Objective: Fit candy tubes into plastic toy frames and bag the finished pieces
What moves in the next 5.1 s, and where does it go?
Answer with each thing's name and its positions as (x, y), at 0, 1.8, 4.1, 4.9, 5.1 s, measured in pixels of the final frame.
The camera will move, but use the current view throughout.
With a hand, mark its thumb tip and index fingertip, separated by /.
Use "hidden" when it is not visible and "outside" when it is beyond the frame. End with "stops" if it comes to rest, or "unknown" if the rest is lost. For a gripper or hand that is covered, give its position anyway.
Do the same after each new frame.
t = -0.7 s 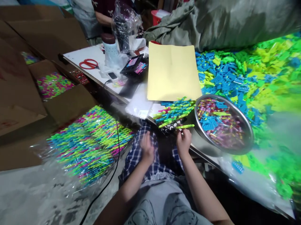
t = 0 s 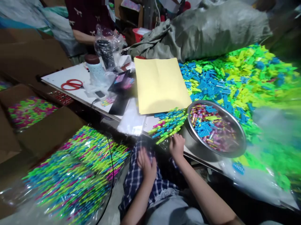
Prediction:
left hand: (152, 157)/(144, 148) (147, 163)/(150, 151) unknown
right hand: (172, 138)/(169, 138) (152, 186)/(150, 193) (226, 122)/(225, 122) (198, 92)/(194, 91) (196, 89)/(195, 88)

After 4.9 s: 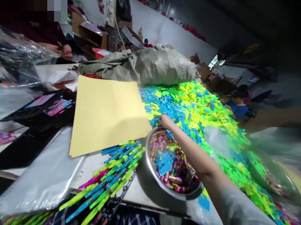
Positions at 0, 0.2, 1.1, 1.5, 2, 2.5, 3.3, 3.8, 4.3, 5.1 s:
blue plastic toy frame: (164, 164) (164, 164) (164, 164) (164, 164) (168, 167) outside outside outside outside outside
green plastic toy frame: hidden hidden (174, 138) (187, 169) (188, 170) stops
right hand: (160, 120)/(157, 117) (158, 115)/(158, 115) (178, 136)/(182, 139) (180, 162)/(182, 158) (168, 171)/(172, 162) outside outside outside outside outside

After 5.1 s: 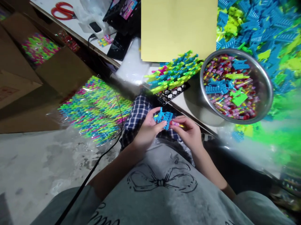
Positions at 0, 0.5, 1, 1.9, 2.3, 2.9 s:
blue plastic toy frame: (164, 119) (159, 121) (165, 114) (177, 90) (176, 92) hidden
pink candy tube with red cap: (177, 124) (168, 127) (173, 120) (174, 99) (171, 100) hidden
left hand: (168, 122)/(161, 108) (162, 125)/(155, 112) (149, 109)/(159, 107) (137, 108)/(143, 106) (136, 108)/(142, 105) (137, 108)/(141, 103)
right hand: (172, 128)/(173, 124) (166, 130)/(166, 127) (169, 122)/(171, 118) (170, 96)/(171, 94) (167, 96)/(168, 96) (164, 94)/(164, 95)

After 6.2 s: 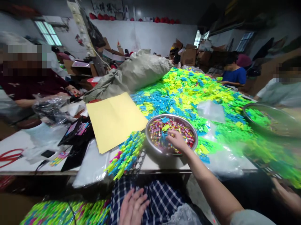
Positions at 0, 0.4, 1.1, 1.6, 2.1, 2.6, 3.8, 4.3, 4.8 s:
blue plastic toy frame: (164, 134) (149, 183) (151, 180) (156, 180) (159, 182) (155, 187) (139, 201) (118, 207) (123, 180)
pink candy tube with yellow tip: hidden (160, 174) (164, 175) (168, 177) (174, 178) (171, 179) (174, 186) (155, 189) hidden
right hand: (166, 139)/(170, 142) (160, 165)/(160, 174) (163, 173)/(162, 178) (166, 175)/(166, 178) (169, 178)/(171, 178) (167, 178)/(169, 179) (172, 185)/(165, 176) (156, 194)/(153, 189) (140, 178)/(139, 177)

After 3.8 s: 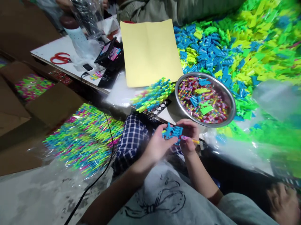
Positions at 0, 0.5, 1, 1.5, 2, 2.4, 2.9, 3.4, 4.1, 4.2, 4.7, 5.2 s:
blue plastic toy frame: (173, 131) hidden (143, 107) (129, 107) (129, 104) (136, 89) (136, 89) (136, 89) hidden hidden hidden hidden
green plastic toy frame: (206, 108) (206, 108) (206, 108) (206, 108) (206, 108) (206, 108) (206, 108) (190, 115) (162, 132) (161, 131) (159, 131) (162, 132)
pink candy tube with yellow tip: (189, 139) (166, 133) hidden hidden hidden hidden hidden hidden hidden hidden hidden hidden
left hand: (177, 138)/(169, 127) (138, 122)/(149, 121) (137, 122)/(147, 118) (133, 122)/(147, 118) (133, 123)/(146, 118) (131, 120)/(147, 116) (122, 114)/(135, 110) (159, 129)/(154, 120) (167, 130)/(160, 119) (166, 132)/(157, 117) (164, 133)/(156, 116) (167, 132)/(162, 125)
right hand: (188, 138)/(183, 128) (165, 136)/(164, 132) (154, 120)/(153, 118) (149, 119)/(148, 117) (147, 118)/(148, 117) (146, 116)/(146, 119) (178, 112)/(174, 109) (193, 115)/(194, 114) (199, 105)/(202, 107) (202, 104)/(203, 104) (172, 133)/(167, 135) (172, 135)/(167, 134)

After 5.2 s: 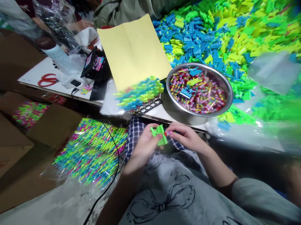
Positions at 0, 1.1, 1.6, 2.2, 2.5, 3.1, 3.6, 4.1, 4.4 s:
green plastic toy frame: (159, 134) (160, 143) (153, 138) (156, 138) (158, 139) (155, 143) (153, 140) (154, 140) (148, 137)
pink candy tube with blue tip: (169, 133) (170, 143) (171, 134) (167, 135) (172, 136) (168, 136) (160, 135) (161, 133) (160, 128)
left hand: (164, 134)/(159, 126) (164, 143)/(160, 136) (159, 141)/(152, 132) (161, 139)/(155, 134) (165, 139)/(156, 135) (158, 141)/(154, 139) (153, 137)/(150, 133) (155, 136)/(152, 132) (148, 135)/(146, 133)
right hand: (170, 136)/(165, 135) (170, 147)/(165, 142) (171, 131)/(169, 133) (166, 130)/(164, 135) (170, 132)/(168, 134) (160, 133)/(160, 136) (158, 125)/(151, 136) (159, 125)/(153, 136) (154, 128)/(149, 124)

